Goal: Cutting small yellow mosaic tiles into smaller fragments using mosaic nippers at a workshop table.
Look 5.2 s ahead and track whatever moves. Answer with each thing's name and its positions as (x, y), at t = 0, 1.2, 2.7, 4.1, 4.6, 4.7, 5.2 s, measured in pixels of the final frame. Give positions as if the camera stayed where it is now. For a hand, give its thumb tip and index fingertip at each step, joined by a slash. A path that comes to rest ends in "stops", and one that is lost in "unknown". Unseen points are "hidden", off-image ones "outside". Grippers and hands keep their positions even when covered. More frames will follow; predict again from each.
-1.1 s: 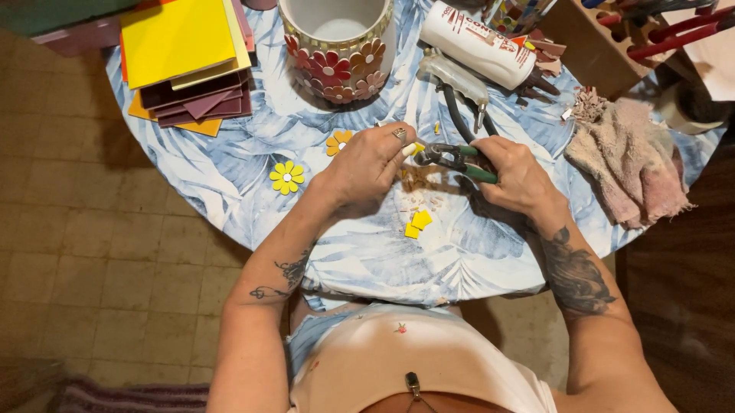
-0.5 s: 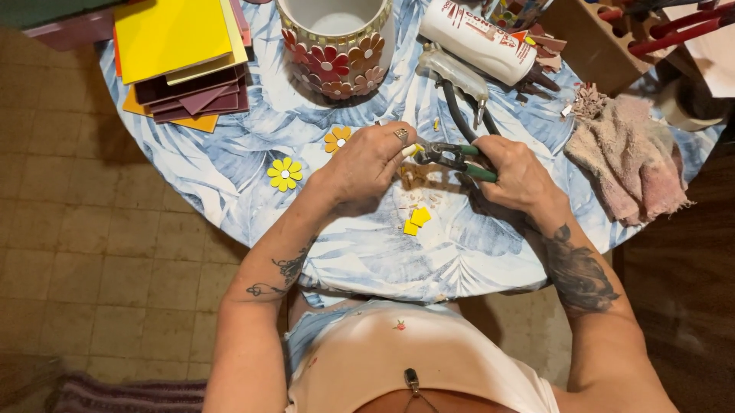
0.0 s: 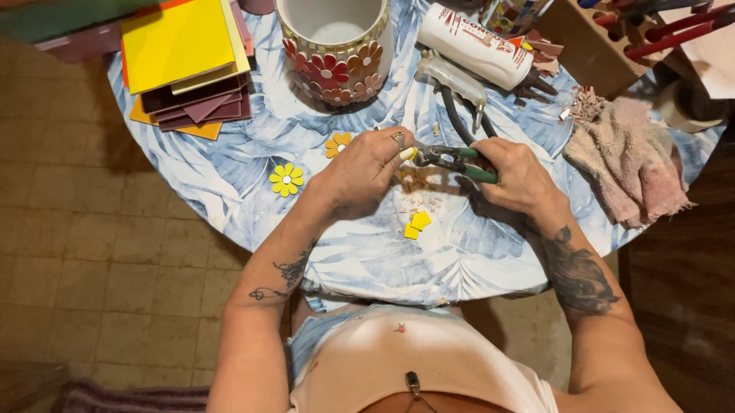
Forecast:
small yellow mosaic tile piece: (415, 153) (407, 156) (410, 137) (415, 146) stops
left hand: (406, 148)/(414, 165) (402, 147)/(407, 168) (403, 132)/(406, 150) (410, 139)/(411, 153) stops

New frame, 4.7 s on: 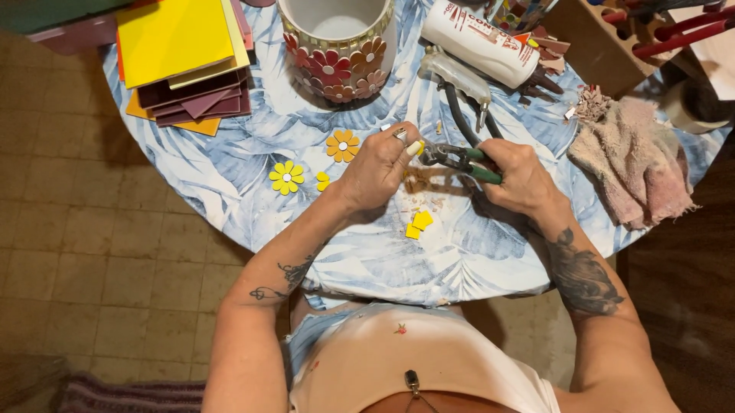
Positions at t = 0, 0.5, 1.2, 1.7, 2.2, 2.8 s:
left hand: (416, 144)/(417, 158) (414, 145)/(417, 158) (413, 147)/(418, 156) (413, 147)/(417, 157) (412, 147)/(417, 155) (404, 156)/(405, 161)
right hand: (473, 169)/(478, 167) (471, 171)/(473, 150) (472, 174)/(469, 151) (472, 172)/(471, 153) (469, 171)/(470, 153) (484, 173)/(473, 162)

